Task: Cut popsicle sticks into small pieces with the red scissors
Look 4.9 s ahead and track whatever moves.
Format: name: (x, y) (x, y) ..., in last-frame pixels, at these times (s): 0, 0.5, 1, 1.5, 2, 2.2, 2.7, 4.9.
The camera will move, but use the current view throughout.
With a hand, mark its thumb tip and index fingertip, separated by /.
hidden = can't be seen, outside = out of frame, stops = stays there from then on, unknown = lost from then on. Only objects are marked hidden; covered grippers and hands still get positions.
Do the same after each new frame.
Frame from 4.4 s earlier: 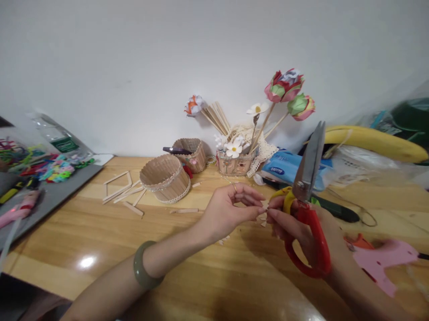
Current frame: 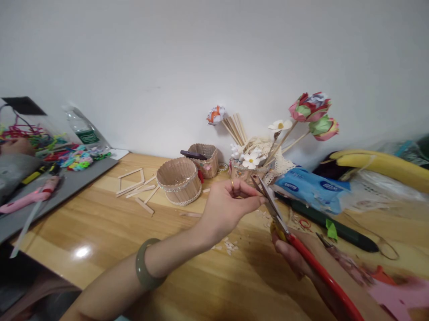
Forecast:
red and yellow scissors: (285, 229) (299, 222) (298, 226) (296, 231) (294, 229) (297, 227) (301, 224) (281, 225)
small popsicle stick piece: (265, 199) (271, 199) (267, 195) (256, 192) (253, 198) (256, 198) (254, 195) (262, 192)
left hand: (268, 200)/(259, 197) (271, 200)/(269, 196) (267, 198)/(263, 193) (258, 194)/(241, 180) (255, 200)/(240, 184) (257, 198)/(239, 186) (258, 198)/(236, 191) (265, 192)/(257, 193)
right hand: (289, 241)/(294, 258) (281, 225)/(300, 253) unknown

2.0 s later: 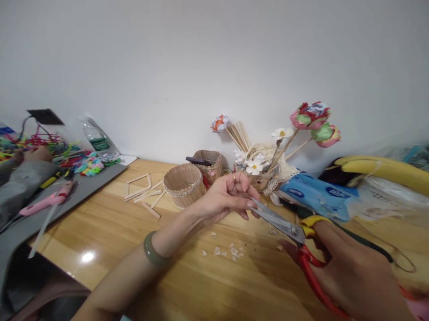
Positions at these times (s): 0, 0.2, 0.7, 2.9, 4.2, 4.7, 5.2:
red and yellow scissors: (299, 236) (302, 234) (306, 231) (284, 231) (284, 234) (281, 233) (280, 232)
small popsicle stick piece: (256, 204) (259, 204) (257, 202) (265, 198) (261, 196) (260, 193) (263, 200)
left hand: (259, 206)/(244, 191) (260, 204)/(243, 192) (261, 204)/(240, 197) (268, 198)/(260, 199) (262, 195)/(257, 196) (262, 193)/(257, 195) (263, 198)/(260, 200)
right hand: (289, 241)/(313, 249) (294, 237)/(312, 239) (308, 234)/(328, 246) (286, 237)/(292, 254) (266, 241)/(283, 258) (267, 242)/(281, 256) (267, 247)/(280, 254)

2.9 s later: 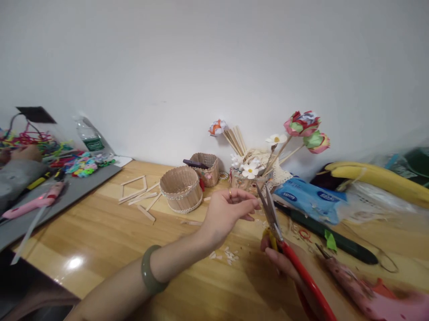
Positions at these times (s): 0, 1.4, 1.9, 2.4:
right hand: (279, 239)/(284, 256) (260, 243)/(276, 260) (261, 245)/(274, 258) (261, 249)/(273, 256)

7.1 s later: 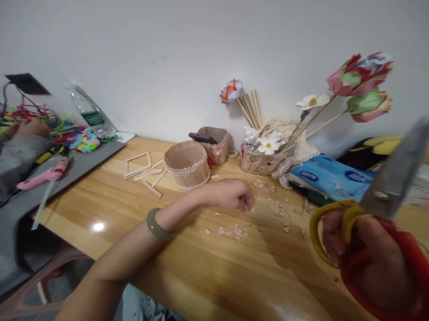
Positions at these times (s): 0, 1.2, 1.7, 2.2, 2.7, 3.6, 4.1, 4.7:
red and yellow scissors: (375, 210) outside (365, 215) (370, 215) (376, 216) (384, 228) (382, 229) (327, 221)
small popsicle stick piece: hidden (289, 231) (300, 215) (300, 216) (302, 215) (304, 216) (303, 217) (290, 185)
left hand: (240, 206)/(249, 213) (286, 224)/(288, 227) (293, 210)/(301, 212) (297, 215)/(307, 215) (304, 216)/(307, 214) (302, 217)/(299, 217) (304, 220)/(302, 220) (294, 186)/(289, 189)
right hand: (362, 212)/(343, 237) outside/(397, 236) (308, 214)/(310, 215) unknown

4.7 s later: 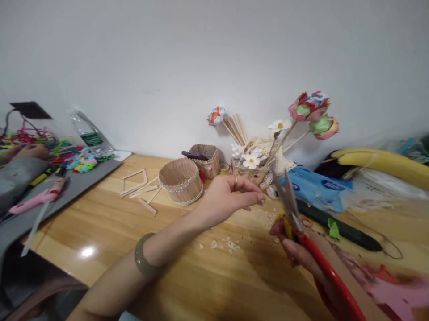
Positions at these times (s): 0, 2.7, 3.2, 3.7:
red and yellow scissors: (296, 226) hidden hidden (346, 216)
small popsicle stick piece: (264, 196) (263, 204) (227, 236) hidden
left hand: (267, 197)/(264, 200) (259, 203)/(260, 208) (220, 235)/(222, 244) (233, 214)/(239, 220)

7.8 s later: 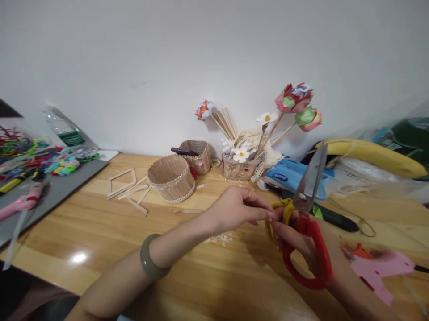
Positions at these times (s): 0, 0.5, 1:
red and yellow scissors: (302, 204) (313, 202) (316, 203)
left hand: (277, 216)/(276, 215) (275, 221)/(273, 220) (275, 217)/(267, 215)

